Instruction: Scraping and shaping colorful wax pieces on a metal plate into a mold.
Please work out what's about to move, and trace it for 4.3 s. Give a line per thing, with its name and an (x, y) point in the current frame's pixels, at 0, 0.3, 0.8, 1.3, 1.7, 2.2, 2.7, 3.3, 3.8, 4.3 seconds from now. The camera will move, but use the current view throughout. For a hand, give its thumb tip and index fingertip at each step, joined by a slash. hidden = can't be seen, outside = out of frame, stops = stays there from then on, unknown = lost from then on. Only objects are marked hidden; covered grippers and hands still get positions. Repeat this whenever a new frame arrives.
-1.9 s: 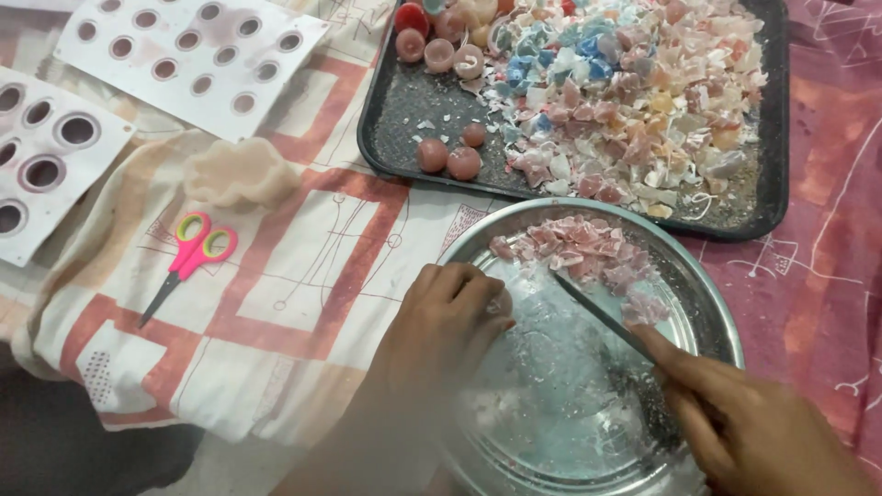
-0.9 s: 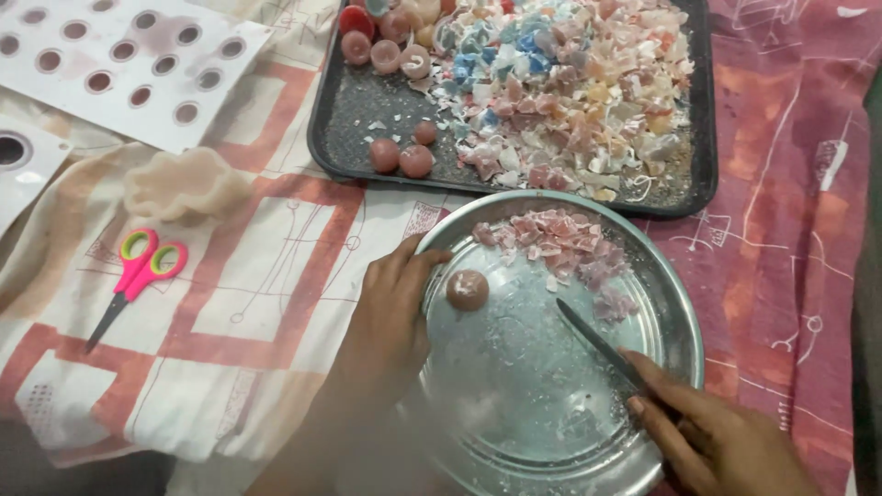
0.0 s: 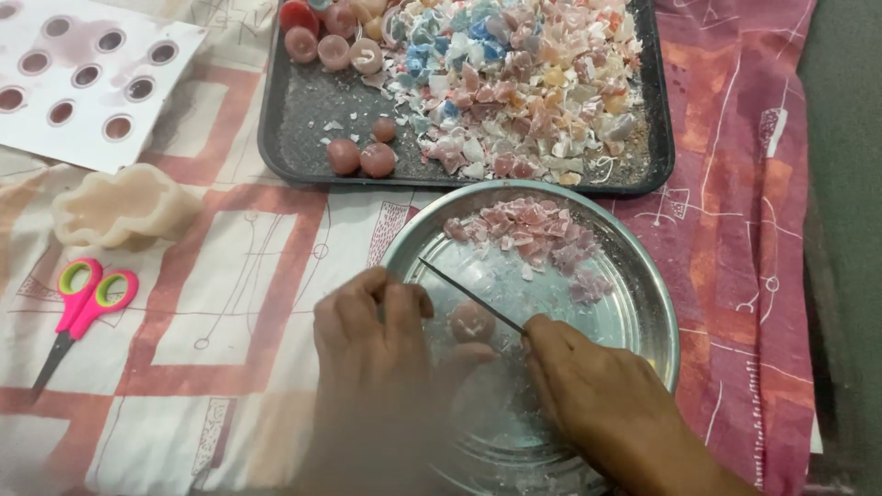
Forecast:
knife with cream handle: (510, 324) hidden hidden hidden (497, 294) (507, 319) hidden hidden (501, 287) (440, 249)
round pink wax piece with wick: (471, 322) (471, 322) (471, 322) (471, 322) (471, 322) (458, 317) (455, 263) stops
left hand: (485, 350)/(416, 303) (538, 252)/(510, 167) (521, 244)/(503, 176) (511, 244)/(507, 180) (500, 233)/(513, 171) (475, 339)/(445, 312) (504, 256)/(467, 206) (497, 235)/(481, 170) (439, 192)/(441, 148) (170, 214)/(20, 174)
right hand: (534, 361)/(533, 336) (527, 379)/(515, 333) (529, 364)/(517, 336) (523, 356)/(514, 324) (532, 329)/(528, 308) (527, 349)/(532, 331) (525, 358)/(521, 337) (532, 346)/(512, 315) (517, 309)/(528, 301) (464, 292)/(467, 231)

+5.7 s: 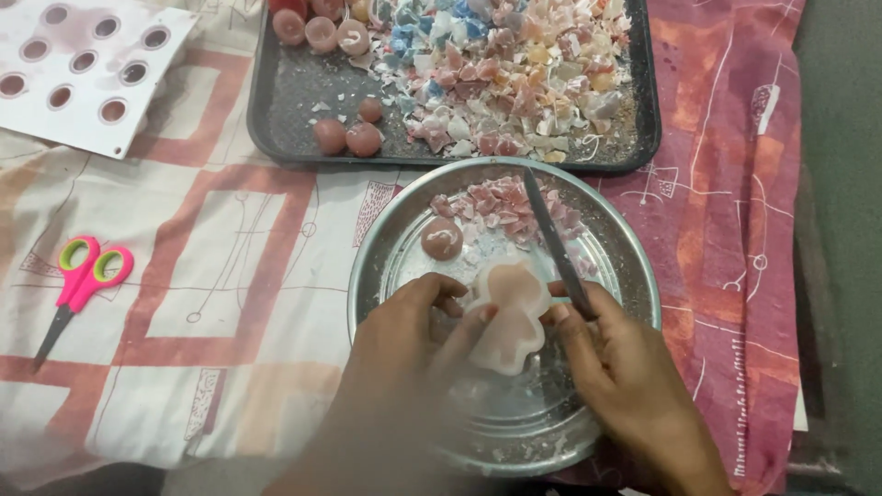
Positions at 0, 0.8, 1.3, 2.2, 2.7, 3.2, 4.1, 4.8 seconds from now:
knife with cream handle: (576, 289) (572, 300) (572, 298) (572, 303) (580, 272) (594, 274) (597, 269) (607, 297)
left hand: (483, 321)/(453, 299) (471, 310)/(459, 332) (461, 302)/(458, 321) (451, 313)/(438, 311) (494, 283)/(482, 280) (475, 269)/(465, 276) (469, 286)/(472, 274) (495, 362)/(482, 295)
right hand: (559, 318)/(556, 296) (545, 338)/(541, 327) (552, 332)/(553, 315) (553, 345)/(565, 327) (537, 304)/(555, 292) (552, 296)/(560, 287) (553, 300)/(578, 287) (551, 377)/(566, 290)

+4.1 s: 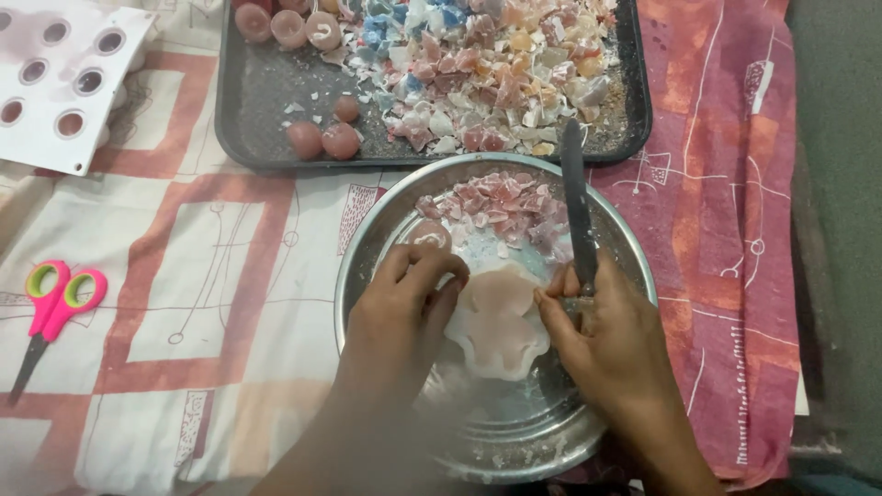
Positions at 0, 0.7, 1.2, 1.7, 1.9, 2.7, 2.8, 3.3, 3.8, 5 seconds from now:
knife with cream handle: (586, 262) (594, 291) (569, 296) (559, 280) (568, 282) (537, 295) (542, 292) (553, 292) (584, 286) (579, 305)
left hand: (454, 285)/(457, 272) (483, 363)/(468, 294) (454, 374)/(470, 289) (462, 367)/(463, 280) (462, 371)/(460, 298) (465, 376)/(465, 302) (468, 373)/(467, 302) (472, 382)/(490, 311) (475, 379)/(497, 319) (469, 296)/(472, 274)
right hand: (542, 295)/(567, 281) (541, 375)/(555, 285) (540, 377)/(544, 287) (538, 365)/(548, 287) (538, 369)/(543, 288) (496, 381)/(550, 282) (482, 375)/(549, 299) (496, 387)/(558, 295) (516, 369)/(554, 286) (589, 325)/(588, 297)

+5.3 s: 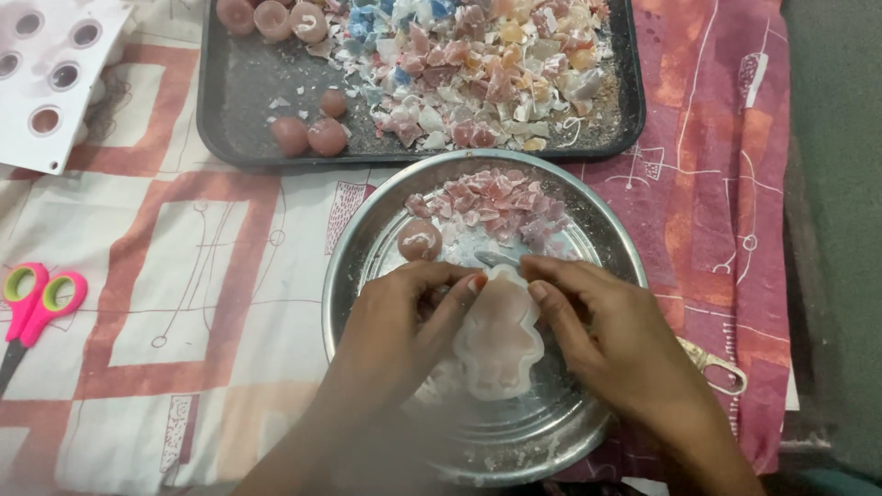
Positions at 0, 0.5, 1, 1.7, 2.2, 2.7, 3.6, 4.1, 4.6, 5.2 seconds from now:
figure-shaped silicone mold with wax: (498, 333) (501, 334) (498, 341) (510, 346) (509, 351) (503, 349) (503, 343) (506, 346) (509, 355) (514, 343)
left hand: (472, 284)/(474, 283) (462, 281)/(463, 282) (456, 287)/(453, 287) (456, 300)/(476, 307) (451, 288)/(480, 302) (446, 279)/(478, 295) (440, 276)/(478, 286) (442, 279)/(481, 288) (480, 311)/(483, 306) (481, 305)/(494, 271)
right hand: (538, 291)/(527, 262) (528, 282)/(522, 281) (539, 293)/(526, 284) (572, 304)/(551, 288) (574, 301)/(555, 283) (567, 293)/(546, 278) (556, 279)/(532, 267) (558, 280)/(532, 265) (554, 291)/(531, 279) (558, 304)/(530, 277)

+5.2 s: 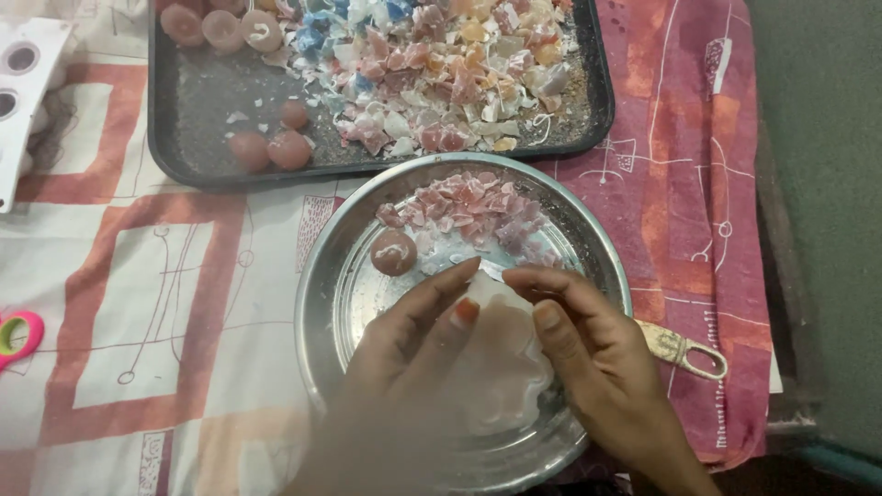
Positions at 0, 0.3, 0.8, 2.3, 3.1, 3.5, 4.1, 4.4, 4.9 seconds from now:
figure-shaped silicone mold with wax: (499, 353) (503, 353) (504, 359) (488, 325) (497, 317) (488, 315) (482, 300) (482, 310) (490, 320)
left hand: (463, 317)/(475, 279) (459, 319)/(475, 277) (451, 309)/(480, 296) (460, 307)/(467, 274) (454, 303)/(457, 268) (454, 297)/(458, 265) (432, 285)/(453, 270) (440, 294)/(450, 249) (449, 312)/(467, 260)
right hand: (541, 311)/(513, 282) (545, 328)/(515, 291) (552, 308)/(522, 298) (562, 325)/(529, 302) (536, 334)/(532, 288) (518, 343)/(517, 282) (531, 300)/(513, 271) (505, 297)/(518, 256) (491, 305)/(494, 258)

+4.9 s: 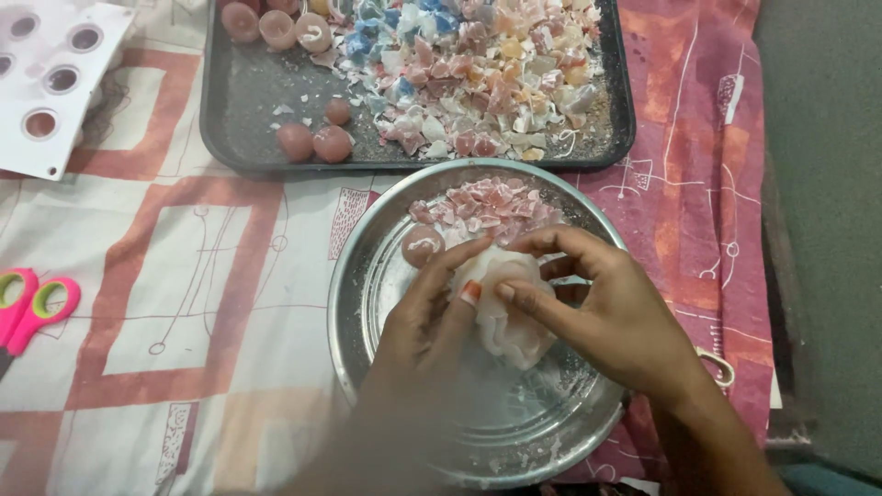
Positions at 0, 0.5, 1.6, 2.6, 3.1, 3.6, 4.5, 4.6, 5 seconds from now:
knife with cream handle: (710, 364) (710, 364) (556, 295) (505, 306) (490, 291) (524, 292) (539, 264) (537, 272) (537, 271)
figure-shaped silicone mold with wax: (510, 306) (409, 314) (167, 273) stops
round pink wax piece with wick: (422, 247) (422, 247) (422, 247) (433, 306) (450, 296) stops
left hand: (470, 297)/(488, 251) (332, 276)/(373, 234) (378, 274)/(378, 231) (428, 347)/(439, 311) (461, 318)/(426, 302) (461, 206)/(440, 152) (437, 259)/(428, 224) (446, 268)/(439, 260) (439, 277)/(431, 271)
right hand: (509, 294)/(512, 253) (571, 281)/(538, 244) (574, 310)/(575, 273) (522, 326)/(520, 301) (506, 312)/(506, 291) (515, 311)/(482, 281) (564, 266)/(546, 305) (571, 263)/(564, 313) (564, 262)/(566, 296)

